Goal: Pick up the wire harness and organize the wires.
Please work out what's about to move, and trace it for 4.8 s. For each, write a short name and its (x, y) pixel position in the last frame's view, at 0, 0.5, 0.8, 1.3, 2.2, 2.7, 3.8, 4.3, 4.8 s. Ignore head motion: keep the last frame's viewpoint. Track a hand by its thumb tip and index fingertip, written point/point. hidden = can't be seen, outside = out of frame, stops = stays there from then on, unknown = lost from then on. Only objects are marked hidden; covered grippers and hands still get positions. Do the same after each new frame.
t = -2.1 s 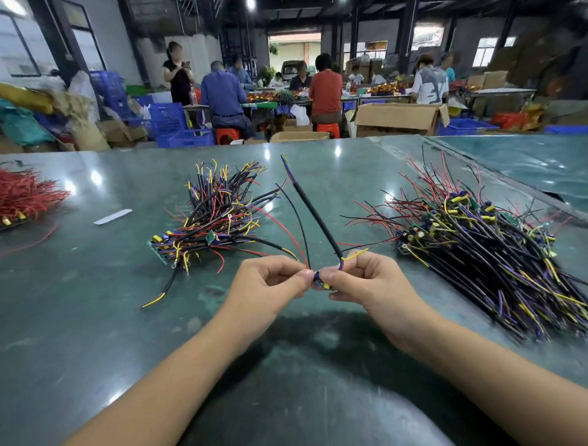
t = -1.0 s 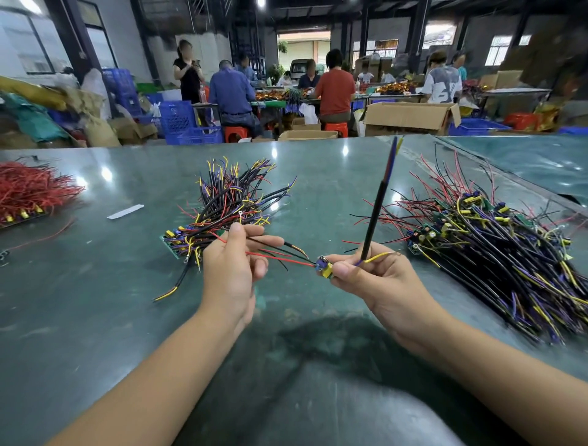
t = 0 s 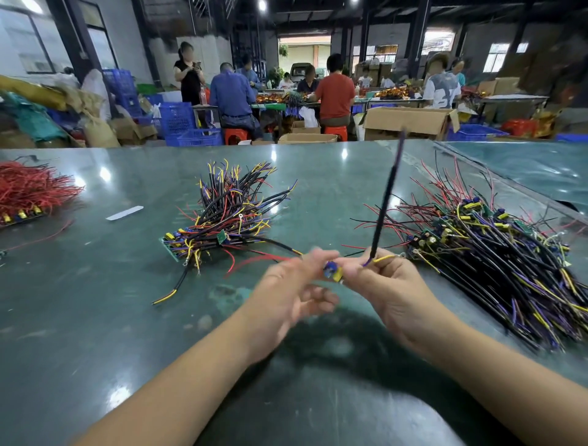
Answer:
wire harness with small circuit board: (333, 271) (321, 269) (320, 268) (317, 273) (323, 268) (319, 273) (316, 277) (296, 264) (295, 259)
left hand: (332, 250)/(344, 259) (326, 266)/(331, 251) (318, 258)/(327, 258) (315, 264)/(324, 264) (314, 259)/(333, 260) (334, 280)/(331, 267) (333, 283)/(332, 275) (311, 268)/(309, 259) (310, 260)/(307, 250)
right hand: (337, 276)/(339, 271) (342, 262)/(373, 226) (341, 261)/(353, 265) (333, 280)/(336, 287) (355, 265)/(348, 262) (350, 268)/(347, 265) (350, 279)/(350, 282) (382, 239)/(374, 243) (423, 229)/(400, 234)

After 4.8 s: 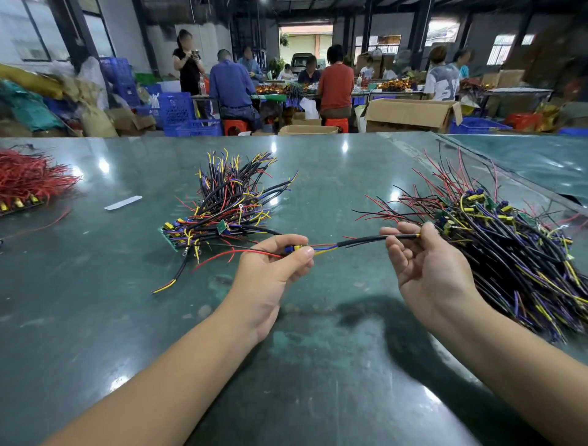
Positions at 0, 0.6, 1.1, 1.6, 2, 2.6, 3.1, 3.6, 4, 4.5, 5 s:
wire harness with small circuit board: (296, 249) (280, 245) (292, 249) (296, 246) (440, 175) hidden hidden hidden hidden hidden hidden
wire harness with small circuit board: hidden hidden hidden hidden (238, 226) (238, 226) (229, 234) (239, 219) (337, 276) (339, 269) (333, 266)
left hand: (311, 251)/(308, 240) (293, 247)/(290, 236) (284, 226)/(302, 239) (177, 219)/(219, 211) (192, 211)/(223, 207) (222, 255)/(223, 226) (233, 243)/(235, 235) (251, 226)/(250, 223) (332, 279)/(335, 270) (311, 248)/(331, 258) (325, 253)/(328, 280)
right hand: (426, 221)/(402, 225) (372, 232)/(382, 195) (341, 264)/(330, 260) (354, 259)/(346, 256) (485, 211)/(482, 217) (374, 262)/(374, 257) (353, 271)/(350, 271) (345, 266)/(345, 272) (329, 259)/(323, 252) (339, 257)/(340, 270) (334, 270)/(341, 272)

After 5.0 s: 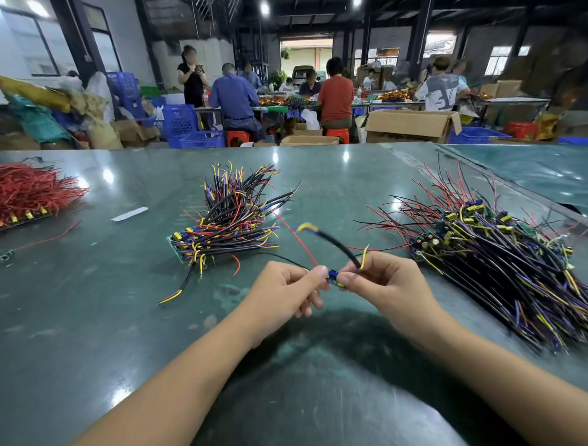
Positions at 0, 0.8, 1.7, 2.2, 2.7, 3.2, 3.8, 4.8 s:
wire harness with small circuit board: (335, 277) (327, 282) (325, 285) (324, 290) (328, 283) (322, 277) (327, 273) (320, 268)
left hand: (328, 264)/(331, 290) (288, 239)/(304, 254) (241, 223)/(258, 223) (239, 225)/(256, 227) (325, 275)/(330, 272) (326, 283)/(326, 278) (329, 275)/(330, 272) (320, 265)/(321, 258)
right hand: (337, 280)/(343, 282) (336, 284)/(336, 286) (331, 292)/(335, 293) (329, 296)/(336, 299) (336, 274)/(342, 277) (342, 272)/(344, 271) (348, 264)/(354, 241) (352, 262)/(340, 275)

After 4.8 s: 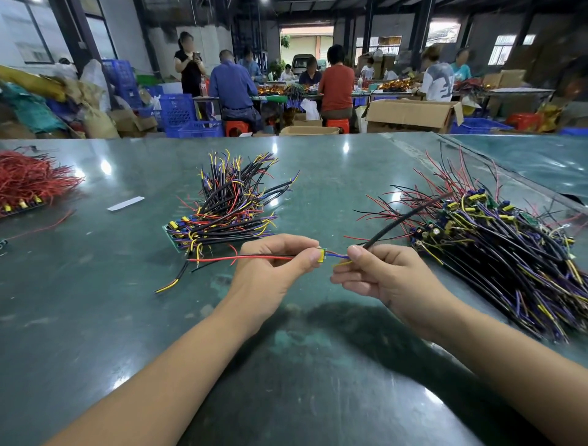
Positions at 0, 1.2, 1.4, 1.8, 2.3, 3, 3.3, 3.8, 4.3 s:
wire harness with small circuit board: (319, 256) (319, 258) (311, 258) (305, 257) (270, 238) (306, 273) (324, 255) (503, 205) hidden
left hand: (319, 254)/(320, 247) (329, 267)/(338, 254) (329, 266)/(330, 257) (320, 264)/(325, 254) (284, 242)/(288, 236) (291, 235)/(322, 256) (207, 204)/(253, 216) (203, 228)/(207, 204) (199, 242)/(169, 216)
right hand: (352, 251)/(339, 265) (356, 252)/(358, 243) (352, 249)/(347, 249) (399, 230)/(378, 226) (384, 247)/(361, 244) (337, 281)/(352, 293) (355, 266)/(374, 281) (506, 214)/(528, 208) (371, 282)/(365, 266)

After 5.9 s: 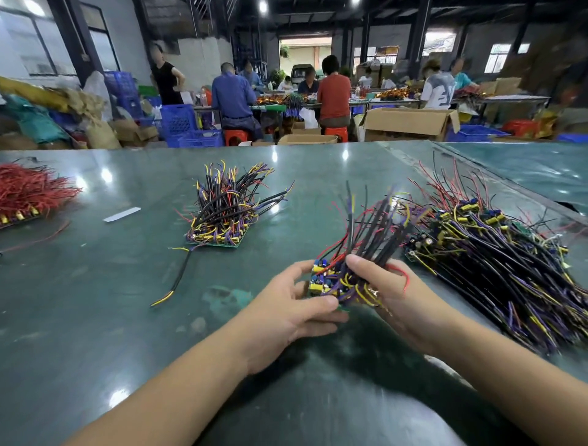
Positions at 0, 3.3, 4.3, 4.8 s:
strip of wired circuit boards: (338, 279) (322, 285) (321, 293) (321, 288)
left hand: (341, 299)/(337, 268) (323, 284)/(324, 272) (322, 293)/(326, 284) (320, 290)/(329, 277)
right hand: (347, 260)/(328, 268) (337, 281)/(320, 276) (334, 302)/(323, 295) (347, 298)/(335, 289)

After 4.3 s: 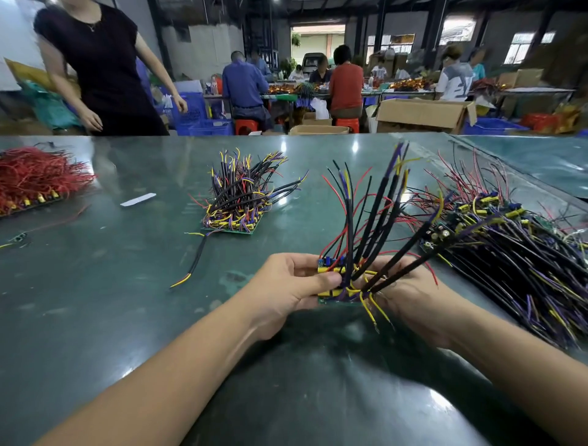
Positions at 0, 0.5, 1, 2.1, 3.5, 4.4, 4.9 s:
strip of wired circuit boards: (342, 278) (340, 274) (224, 222) (211, 228) stops
wire harness with small circuit board: hidden hidden (366, 252) (328, 274) (290, 231) hidden hidden
wire harness with small circuit board: hidden hidden (368, 277) (341, 287) (374, 254) (330, 266) (335, 251)
left hand: (339, 280)/(343, 271) (338, 276)/(346, 264) (232, 216)/(233, 214) (329, 269)/(338, 271) (285, 223)/(284, 229) (333, 265)/(341, 262) (320, 238)/(338, 240)
right hand: (352, 288)/(342, 282) (362, 286)/(350, 277) (366, 268)/(350, 264) (339, 294)/(329, 286) (361, 246)/(370, 270) (334, 266)/(323, 262) (338, 260)/(356, 264)

